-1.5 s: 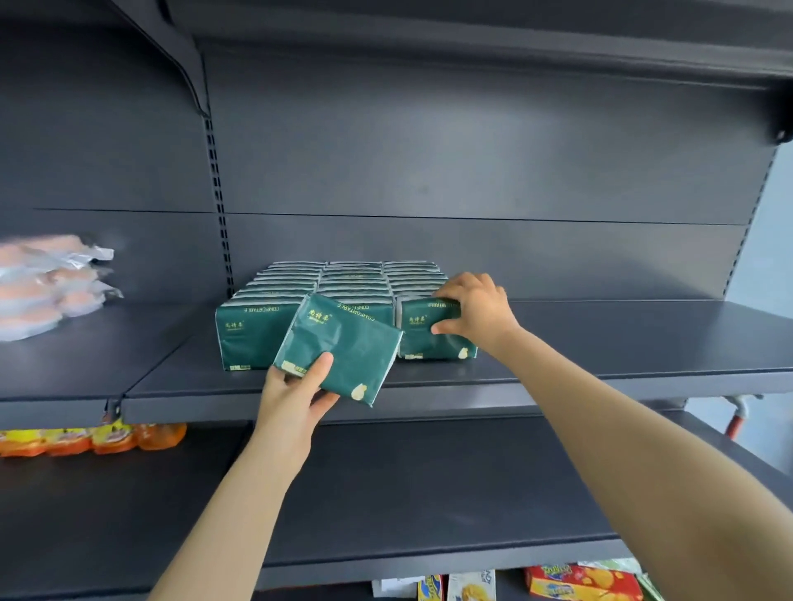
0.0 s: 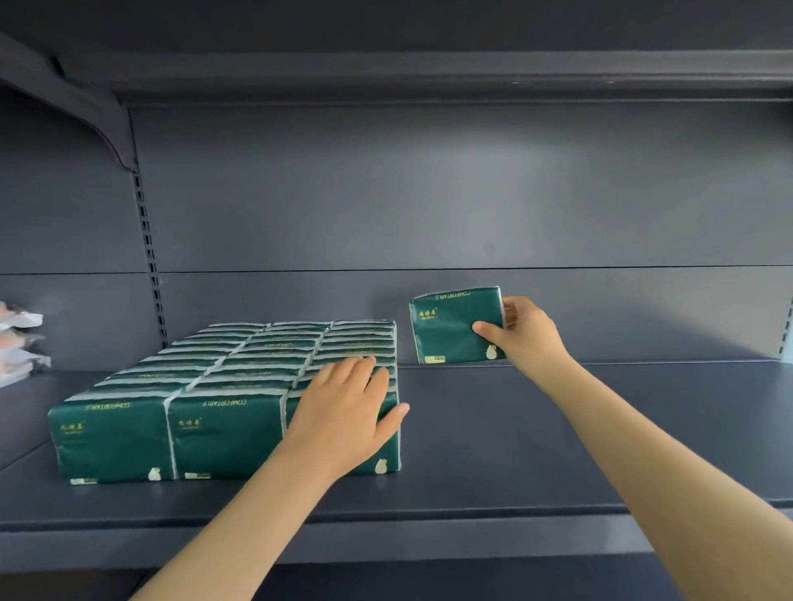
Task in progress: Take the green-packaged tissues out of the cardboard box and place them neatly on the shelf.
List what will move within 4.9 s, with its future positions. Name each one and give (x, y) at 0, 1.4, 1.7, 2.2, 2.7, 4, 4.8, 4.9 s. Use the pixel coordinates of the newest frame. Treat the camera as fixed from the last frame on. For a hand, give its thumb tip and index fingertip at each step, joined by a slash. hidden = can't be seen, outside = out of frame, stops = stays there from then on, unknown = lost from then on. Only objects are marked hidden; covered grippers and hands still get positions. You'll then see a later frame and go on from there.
green tissue pack: (457, 326) (427, 348) stops
left hand: (402, 399)/(374, 382) (394, 390)/(368, 388) (414, 400)/(373, 383) (311, 317)/(272, 289) outside outside outside outside
right hand: (474, 320)/(490, 305) (448, 372)/(469, 358) (475, 399)/(486, 373) (542, 381)/(556, 334) outside outside outside outside

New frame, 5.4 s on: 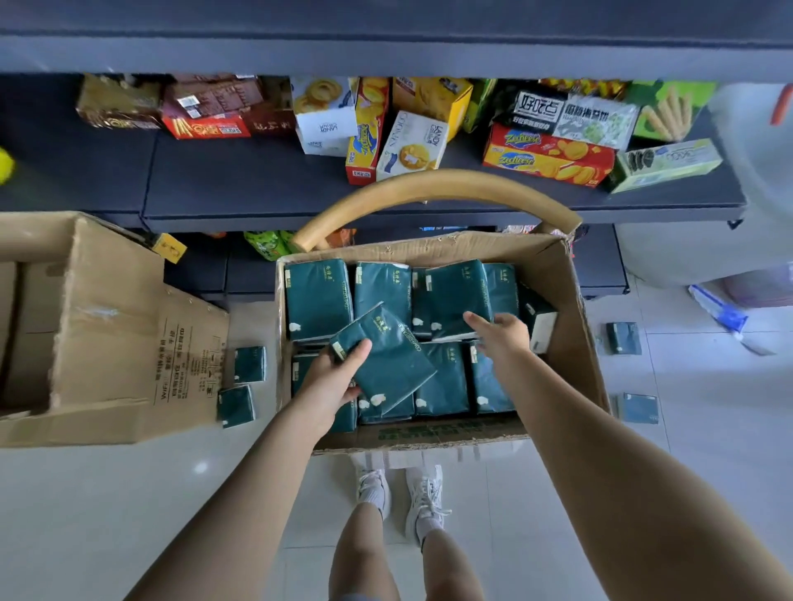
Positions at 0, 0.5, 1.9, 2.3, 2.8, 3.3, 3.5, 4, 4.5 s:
green tissue pack: (383, 359) (371, 278) hidden hidden hidden hidden hidden hidden hidden
green tissue pack: (451, 299) (575, 189) hidden hidden hidden hidden hidden hidden hidden
left hand: (368, 340)/(364, 339) (332, 274)/(322, 257) unknown
right hand: (463, 309)/(485, 316) (600, 163)/(620, 167) unknown

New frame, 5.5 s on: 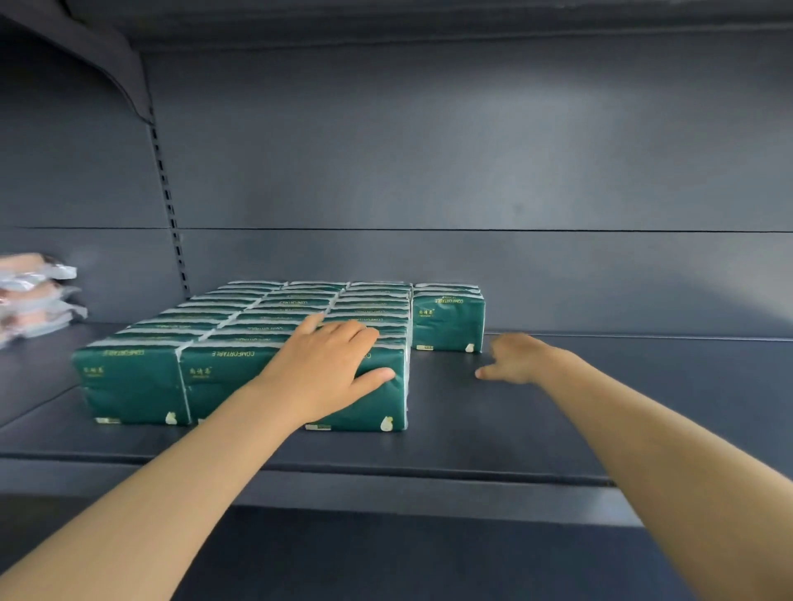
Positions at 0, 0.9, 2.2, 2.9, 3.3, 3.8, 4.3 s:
left hand: (396, 369)/(373, 338) (120, 396)/(68, 291) outside outside outside outside outside
right hand: (474, 369)/(490, 367) (648, 380)/(657, 286) outside outside outside outside outside

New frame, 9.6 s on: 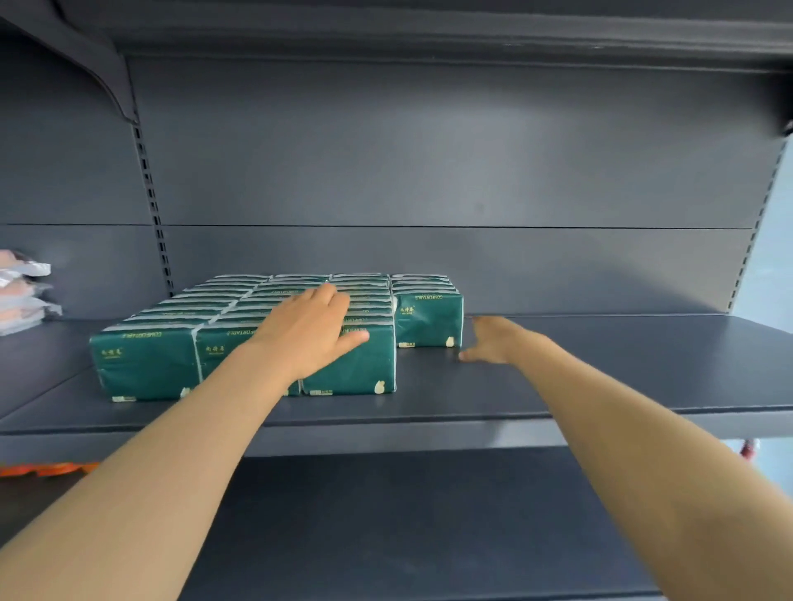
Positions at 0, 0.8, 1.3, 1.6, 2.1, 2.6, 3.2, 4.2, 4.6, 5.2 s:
green tissue pack: hidden hidden outside outside outside outside outside outside outside (620, 589)
left hand: (371, 325)/(348, 291) (349, 355)/(282, 296) outside outside outside outside outside outside outside outside
right hand: (459, 354)/(474, 343) (598, 355)/(597, 301) outside outside outside outside outside outside outside (636, 594)/(639, 569)

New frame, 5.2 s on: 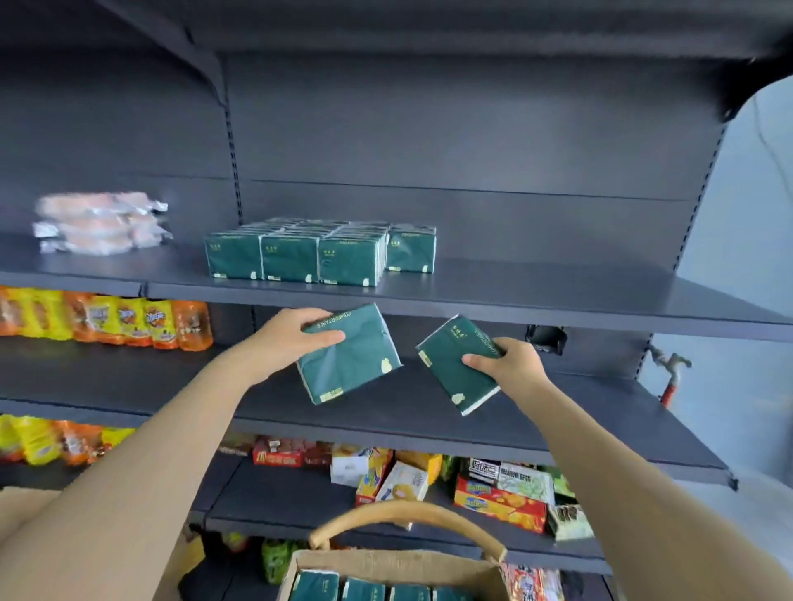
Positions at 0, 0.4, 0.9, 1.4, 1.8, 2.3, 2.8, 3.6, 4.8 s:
green tissue pack: (348, 353) (357, 258) (332, 206) (341, 208) (351, 205) (392, 231) (414, 246) (408, 259) (419, 284)
green tissue pack: (461, 363) (463, 278) (425, 245) (411, 258) (411, 257) (406, 242) (400, 223) hidden hidden
left hand: (347, 333)/(346, 323) (360, 239)/(358, 230) (333, 190)/(334, 188) (338, 194)/(339, 192) (349, 191)/(350, 187) (393, 220)/(397, 208) (376, 248)/(366, 228) (372, 261)/(366, 239) (305, 387)/(283, 355)
right hand: (463, 358)/(474, 356) (463, 272)/(473, 266) (421, 239)/(431, 227) (409, 254)/(414, 232) (408, 241)/(416, 225) (410, 224)/(413, 214) (427, 242)/(438, 236) (419, 267)/(438, 256) (459, 402)/(466, 366)

